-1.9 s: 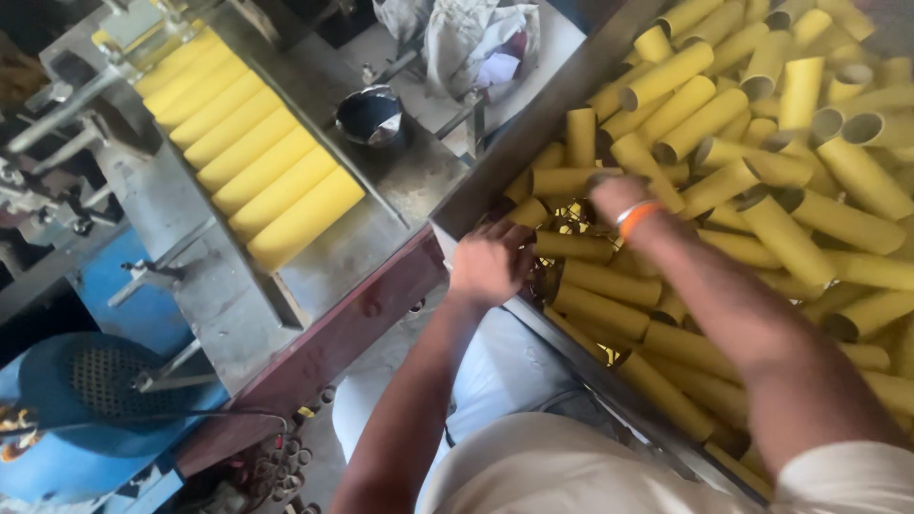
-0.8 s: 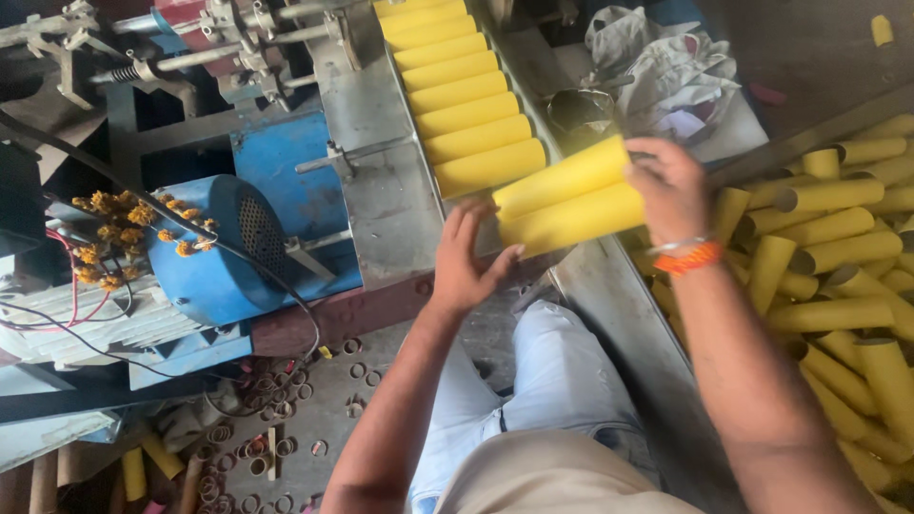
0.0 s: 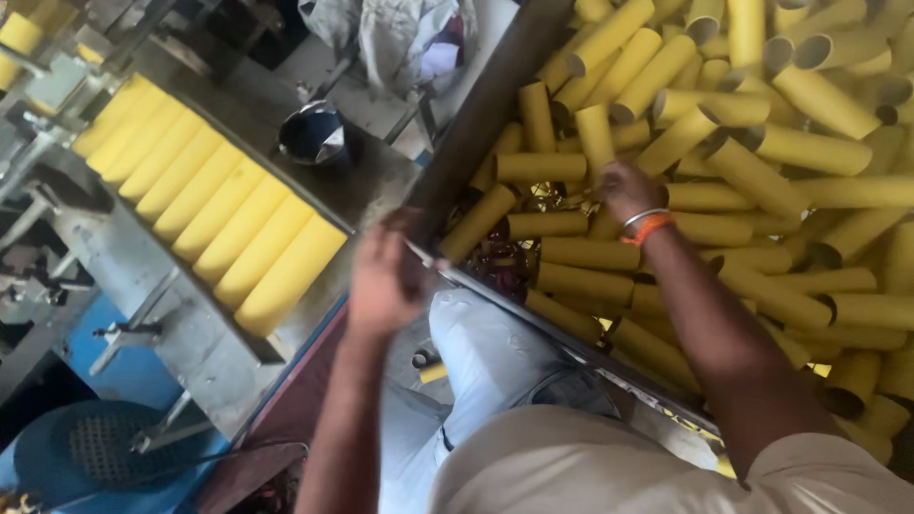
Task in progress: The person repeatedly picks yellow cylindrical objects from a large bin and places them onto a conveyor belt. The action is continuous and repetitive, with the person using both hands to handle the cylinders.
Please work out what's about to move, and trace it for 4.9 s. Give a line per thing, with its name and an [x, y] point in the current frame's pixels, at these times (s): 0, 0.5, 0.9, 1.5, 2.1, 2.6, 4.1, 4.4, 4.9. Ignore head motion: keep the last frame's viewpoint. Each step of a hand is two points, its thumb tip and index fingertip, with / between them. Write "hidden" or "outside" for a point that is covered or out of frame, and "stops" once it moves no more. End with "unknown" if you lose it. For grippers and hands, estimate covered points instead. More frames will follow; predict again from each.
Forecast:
pair of yellow tubes: [507, 196] [559, 176] [550, 163] [413, 235] [279, 318] [306, 286] hidden hidden [228, 237]
pair of yellow tubes: hidden hidden hidden hidden hidden hidden [627, 163] [613, 157] [397, 242]
left hand: [440, 265]/[412, 219] [512, 235]/[494, 212] [514, 227]/[503, 216] [414, 304]/[397, 288] [292, 347]/[264, 342] [328, 322]/[284, 276] [485, 251]/[477, 218] [506, 233]/[500, 199] [343, 319]/[258, 274]
right hand: [593, 184]/[592, 175] [518, 190]/[534, 162] [566, 181]/[582, 170] [567, 123]/[571, 83] [391, 191]/[377, 166] [390, 233]/[387, 225] [659, 157]/[674, 137] [659, 129]/[659, 116] [436, 187]/[418, 154]

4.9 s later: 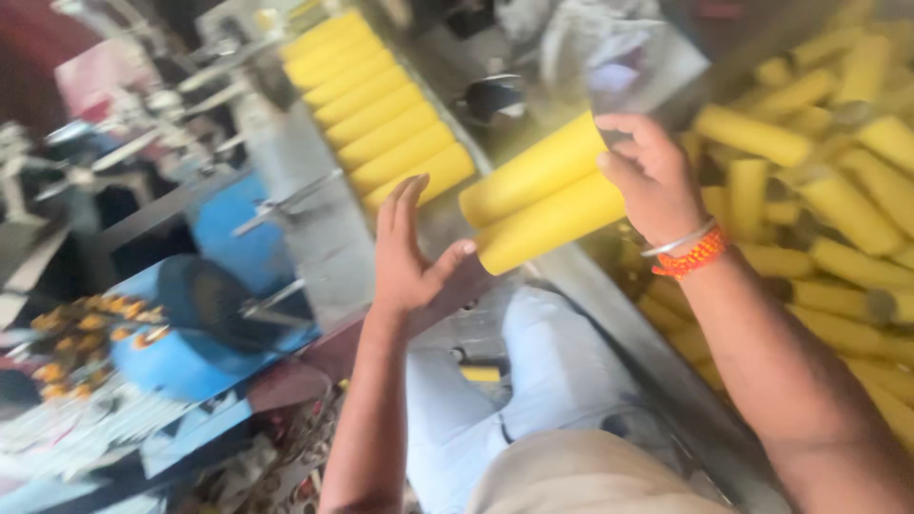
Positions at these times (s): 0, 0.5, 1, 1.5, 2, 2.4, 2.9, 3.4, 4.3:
pair of yellow tubes: [543, 196] [440, 215] [396, 186] stops
yellow tube: hidden hidden [709, 258] [709, 258] [712, 239] [659, 191] [394, 229] [385, 178] [385, 178]
pair of yellow tubes: [729, 327] [729, 327] [729, 327] [729, 327] [713, 327] [655, 330] [689, 238] [643, 231] [469, 209]
left hand: [475, 244]/[421, 177] [439, 266]/[410, 192] [613, 290]/[620, 231] [664, 244]/[694, 237] [672, 230]/[680, 226] [581, 193]/[597, 173] [327, 251]/[334, 236] [317, 263]/[302, 235] [392, 285]/[348, 253]
right hand: [600, 157]/[596, 122] [478, 224]/[479, 207] [688, 284]/[732, 264] [683, 288]/[711, 265] [674, 318]/[699, 298] [682, 317]/[686, 313] [767, 231]/[776, 208] [743, 216]/[755, 183] [528, 169]/[520, 140]

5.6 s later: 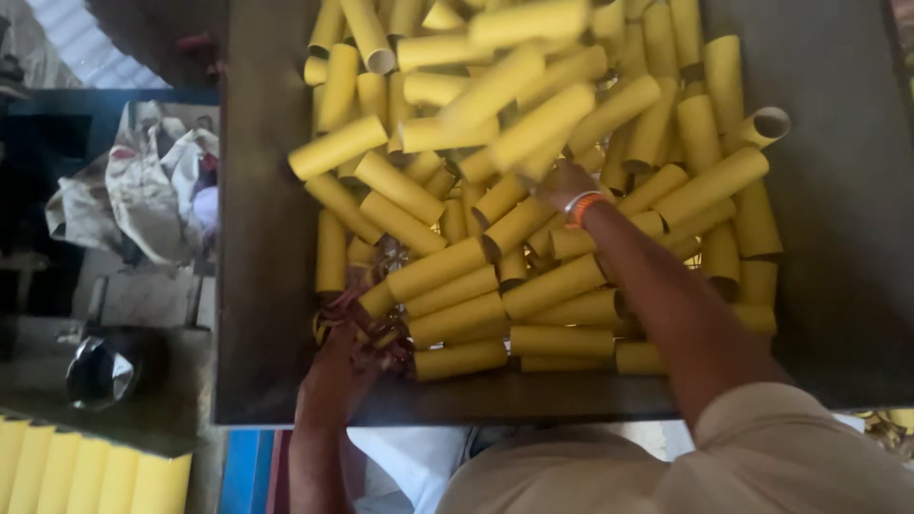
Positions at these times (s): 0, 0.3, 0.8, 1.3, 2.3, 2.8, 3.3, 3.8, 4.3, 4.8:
pair of yellow tubes: hidden [493, 211] [456, 220] [287, 299] [197, 447] [98, 496] stops
pair of yellow tubes: hidden hidden hidden hidden hidden [341, 336] [372, 346] outside outside outside
left hand: [383, 362]/[359, 315] [371, 369]/[345, 328] [364, 332]/[345, 319] [296, 487]/[262, 478] [238, 486]/[131, 479] [398, 407]/[343, 371] [395, 409]/[349, 380] [328, 507]/[268, 501] outside [197, 492]/outside
right hand: [533, 193]/[551, 166] [525, 159]/[526, 135] [493, 193]/[501, 188] [293, 240]/[260, 212] [248, 341]/[235, 335] [385, 198]/[382, 157] [419, 248]/[398, 234] [230, 231]/[181, 202] [108, 409]/[52, 405] [117, 444]/[79, 447]

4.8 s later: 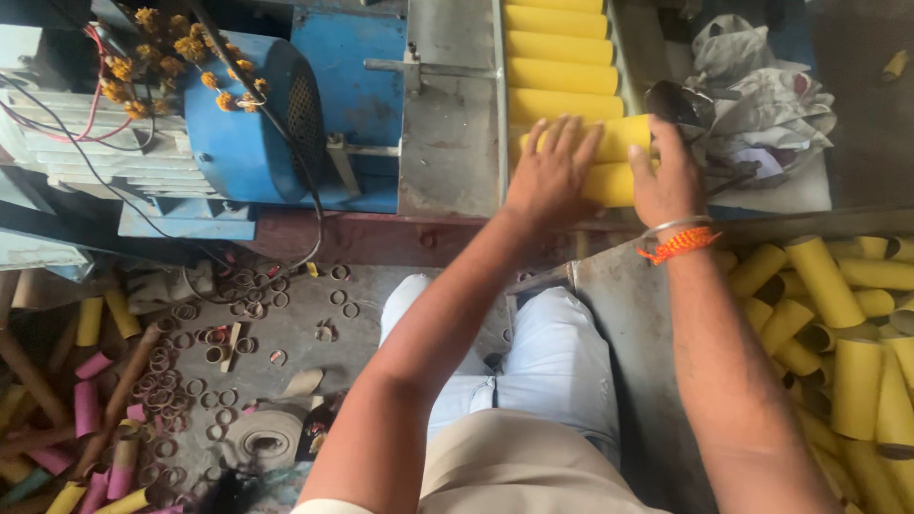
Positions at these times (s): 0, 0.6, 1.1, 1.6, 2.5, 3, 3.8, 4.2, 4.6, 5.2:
pair of yellow tubes: [593, 161] [575, 119] [575, 119] [575, 119] [575, 119] [575, 119] [575, 119] hidden hidden hidden
pair of yellow tubes: hidden hidden hidden hidden [641, 182] [567, 167] [572, 108] stops
pair of yellow tubes: hidden hidden hidden hidden hidden hidden hidden [716, 333] [721, 362] [843, 226]
left hand: [600, 209]/[596, 125] [652, 303]/[675, 252] [672, 367]/[692, 323] [678, 373]/[699, 334] [644, 259]/[646, 169] [581, 190]/[602, 131] [695, 309]/[698, 281] [698, 312]/[702, 281] [703, 305]/[700, 278] [639, 282]/[636, 266]
right hand: [640, 147]/[649, 124] [680, 293]/[689, 284] [653, 297]/[657, 294] [675, 283]/[676, 289] [711, 171]/[727, 139] [675, 165]/[682, 155] [668, 251]/[685, 261] [725, 356]/[729, 365] [749, 404]/[745, 404] outside

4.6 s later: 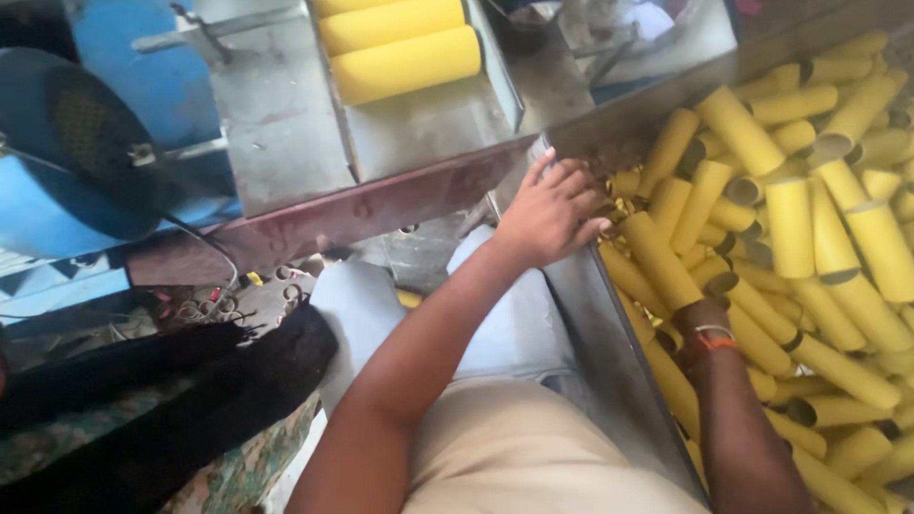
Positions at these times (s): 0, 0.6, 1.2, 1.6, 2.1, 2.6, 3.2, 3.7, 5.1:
pair of yellow tubes: [657, 266] [707, 116] [439, 103] [451, 122] [413, 71] stops
pair of yellow tubes: hidden hidden hidden hidden hidden [651, 283] [739, 221] [559, 115] [387, 39]
left hand: [605, 228]/[599, 200] [528, 227]/[520, 211] [469, 165]/[435, 81] [455, 179]/[439, 111] [628, 283]/[624, 242] [628, 280]/[623, 247] [607, 290]/[609, 254] [510, 237]/[494, 212] [656, 274]/[658, 256]
right hand: [690, 297]/[687, 297] [807, 134]/[823, 107] [508, 89]/[500, 72] [706, 207]/[704, 197] [649, 220]/[663, 186] [640, 246]/[646, 216] [805, 225]/[813, 210] [653, 99]/[675, 57] [591, 291]/[582, 276]

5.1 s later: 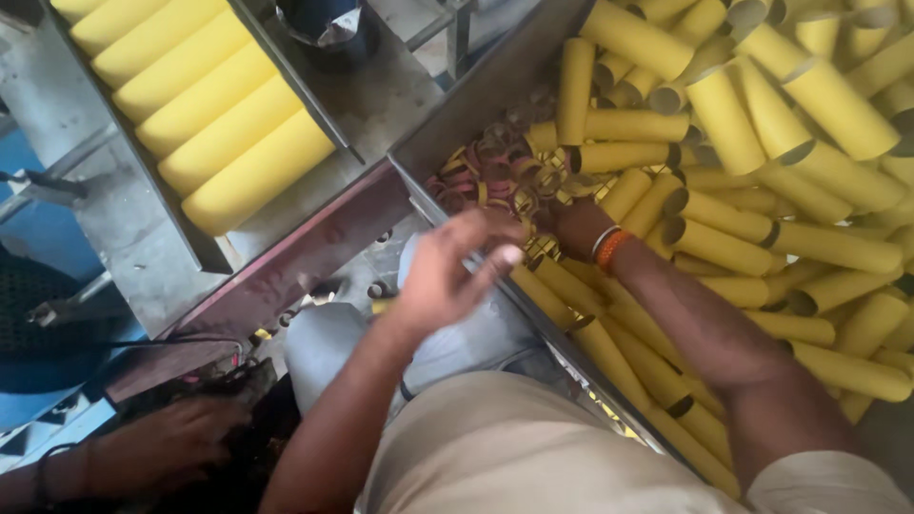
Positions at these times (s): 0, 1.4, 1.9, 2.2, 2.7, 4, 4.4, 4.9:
pair of yellow tubes: hidden [321, 137] [306, 156] [276, 167] [224, 106] stops
pair of yellow tubes: hidden hidden hidden hidden hidden [462, 81] [337, 141] [268, 155]
left hand: [520, 254]/[522, 231] [333, 249]/[259, 225] [333, 186]/[280, 141] [381, 192]/[331, 138] [498, 241]/[486, 201] [391, 284]/[381, 276] [236, 276]/[224, 270] [302, 189]/[266, 129]
right hand: [555, 241]/[543, 229] [345, 84]/[327, 48] [339, 98]/[333, 91] [555, 128]/[554, 121] [546, 263]/[551, 260] [562, 63]/outside [407, 91]/[392, 34] [406, 110]/[399, 94]

